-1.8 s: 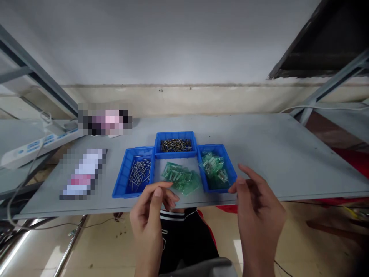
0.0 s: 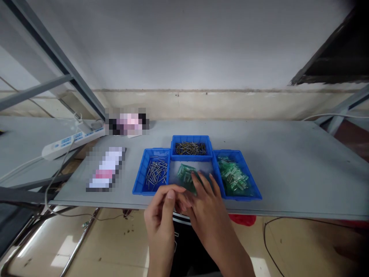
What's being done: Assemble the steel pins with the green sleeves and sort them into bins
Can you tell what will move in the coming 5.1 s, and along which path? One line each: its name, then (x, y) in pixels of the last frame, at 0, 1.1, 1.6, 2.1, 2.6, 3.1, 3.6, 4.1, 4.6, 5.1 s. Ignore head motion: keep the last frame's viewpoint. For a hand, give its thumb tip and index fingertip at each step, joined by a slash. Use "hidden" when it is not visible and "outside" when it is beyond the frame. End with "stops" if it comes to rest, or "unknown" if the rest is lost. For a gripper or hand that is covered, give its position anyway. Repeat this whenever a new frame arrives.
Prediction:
small bag of green sleeves: (195, 182) (200, 191) (198, 194) (200, 198) (199, 189) (200, 189) (237, 175) stops
small bag of green sleeves: (186, 172) (186, 172) (186, 172) (186, 172) (186, 172) (186, 172) (186, 172) (186, 172) (186, 174) (200, 184)
left hand: (172, 190)/(183, 192) (190, 190)/(192, 205) (188, 191)/(189, 204) (180, 192)/(187, 194) (190, 191)/(187, 186) (189, 189)/(189, 185) (188, 185)/(196, 187) (173, 188)/(182, 193) (166, 189)/(176, 195) (177, 187)/(185, 207)
right hand: (186, 196)/(181, 191) (211, 192)/(212, 182) (209, 194)/(208, 194) (217, 192)/(209, 189) (210, 192)/(205, 191) (211, 195)/(208, 190) (248, 188)/(243, 179) (211, 196)/(202, 190) (187, 192)/(179, 187) (208, 198)/(203, 185)

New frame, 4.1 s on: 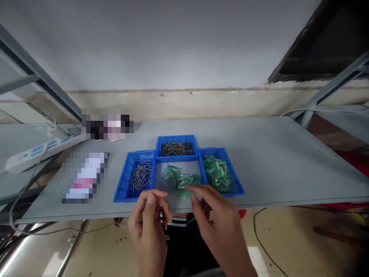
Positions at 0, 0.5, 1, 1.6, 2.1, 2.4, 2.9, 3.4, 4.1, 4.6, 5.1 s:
small bag of green sleeves: (172, 175) (172, 175) (182, 186) (178, 191) (178, 192) (176, 199) (180, 194) (222, 169) (219, 169) (216, 170) (216, 170)
small bag of green sleeves: (189, 183) (189, 183) (189, 183) (189, 183) (189, 183) (189, 183) (189, 183) (189, 183) (189, 183) (182, 185) (176, 185)
left hand: (154, 192)/(164, 197) (146, 194)/(158, 199) (158, 191)/(168, 210) (167, 189)/(168, 193) (165, 192)/(165, 194) (161, 195)/(167, 198) (173, 197)/(172, 192) (167, 194)/(174, 189) (165, 194)/(175, 195) (157, 195)/(169, 196) (156, 195)/(169, 204)
right hand: (195, 197)/(187, 191) (174, 194)/(165, 190) (189, 199)/(184, 186) (184, 192)/(184, 184) (187, 194)/(183, 196) (189, 195)/(183, 191) (190, 195)/(185, 196) (228, 187)/(228, 174) (224, 184)/(218, 175) (183, 205)/(171, 200) (184, 200)/(176, 174)

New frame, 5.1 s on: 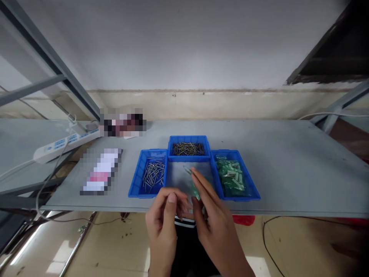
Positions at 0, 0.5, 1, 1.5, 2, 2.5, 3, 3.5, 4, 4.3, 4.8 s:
small bag of green sleeves: (194, 185) (197, 194) (196, 190) (197, 189) (198, 194) (213, 187) (235, 174) stops
small bag of green sleeves: hidden hidden (208, 185) (208, 185) (208, 185) (208, 185) (208, 185) (203, 187) (201, 191) (197, 195) (200, 194)
left hand: (172, 193)/(184, 203) (185, 192)/(188, 202) (176, 191)/(185, 191) (186, 190)/(182, 183) (184, 191)/(186, 186) (188, 190)/(191, 187) (183, 189)/(190, 190) (181, 191)/(190, 197) (193, 195)/(194, 201) (187, 193)/(187, 208) (178, 192)/(190, 199)
right hand: (198, 201)/(191, 173) (209, 204)/(202, 181) (205, 196)/(198, 188) (202, 192)/(198, 192) (207, 194)/(205, 183) (229, 190)/(228, 190) (236, 196)/(226, 192) (199, 209)/(190, 192) (210, 199)/(204, 194) (202, 195)/(204, 180) (207, 198)/(203, 203)

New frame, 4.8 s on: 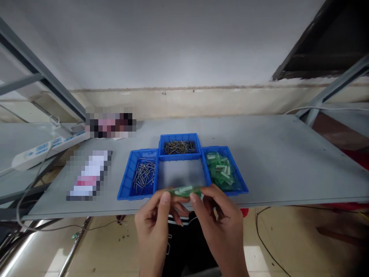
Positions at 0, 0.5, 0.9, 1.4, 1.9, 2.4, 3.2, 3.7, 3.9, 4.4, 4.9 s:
small bag of green sleeves: (186, 192) (189, 192) (226, 171) (222, 174) stops
blue plastic bin: (139, 174) (139, 174) (139, 174) (139, 174) (139, 174) (139, 174) (147, 190) (164, 193) (165, 191) (170, 185) (172, 178)
bunch of silver steel pins: (144, 175) (144, 175) (144, 175) (144, 175) (144, 175) (144, 175) (149, 189) (164, 188) hidden hidden hidden
left hand: (166, 191)/(179, 197) (180, 195)/(177, 186) (180, 193)/(183, 189) (168, 195)/(177, 194) (139, 199)/(152, 199) (113, 185)/(112, 185) (141, 212)/(133, 229) (129, 184)/(131, 170) unknown
right hand: (195, 195)/(192, 200) (203, 196)/(197, 193) (233, 183)/(225, 178) (235, 181)/(227, 178) (218, 171)/(214, 167) (225, 177)/(218, 170) (152, 237)/(155, 201) (171, 217)/(181, 209) (176, 204)/(183, 199) (179, 203)/(192, 180) (181, 194)/(194, 177)

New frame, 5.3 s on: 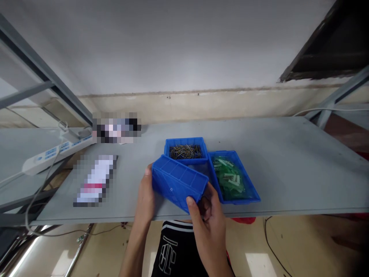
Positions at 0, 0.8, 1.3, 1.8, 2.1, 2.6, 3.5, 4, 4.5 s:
blue plastic bin: (179, 184) (150, 210) (138, 192) (137, 179) (137, 180) (129, 185) (133, 181) (136, 179) (137, 179)
left hand: (148, 167)/(163, 164) (113, 186)/(134, 170) (119, 216)/(109, 196) (116, 205)/(118, 192) (126, 203)/(129, 195) (115, 212)/(118, 213) (121, 205)/(126, 203) (124, 203)/(128, 199) (124, 201)/(130, 197)
right hand: (190, 197)/(202, 180) (171, 237)/(167, 227) (143, 224)/(130, 210) (155, 225)/(148, 205) (171, 208)/(159, 197) (160, 191)/(148, 176) (164, 197)/(159, 184) (156, 196)/(156, 177) (163, 201)/(165, 179)

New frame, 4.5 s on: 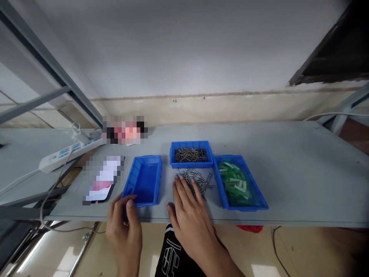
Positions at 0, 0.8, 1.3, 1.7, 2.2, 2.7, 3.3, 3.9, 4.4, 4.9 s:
bunch of dark steel pins: (190, 155) (190, 155) (190, 155) (190, 155) (190, 154) (191, 157) (190, 164) (189, 169) (190, 173) (192, 180)
left hand: (131, 201)/(136, 197) (135, 201)/(135, 189) (137, 203)/(139, 191) (137, 205)/(136, 190) (141, 209)/(130, 198) (197, 206)/(200, 194) (198, 202)/(193, 184) (197, 202)/(193, 183) (197, 201)/(192, 184) (196, 201)/(190, 180)
right hand: (168, 203)/(170, 181) (177, 200)/(172, 181) (215, 142)/(208, 134) (199, 146)/(195, 143) (201, 143)/(198, 141) (205, 145)/(202, 143) (202, 153)/(203, 152) (207, 157)/(204, 156) (211, 157)/(205, 160) (212, 158)/(206, 160)

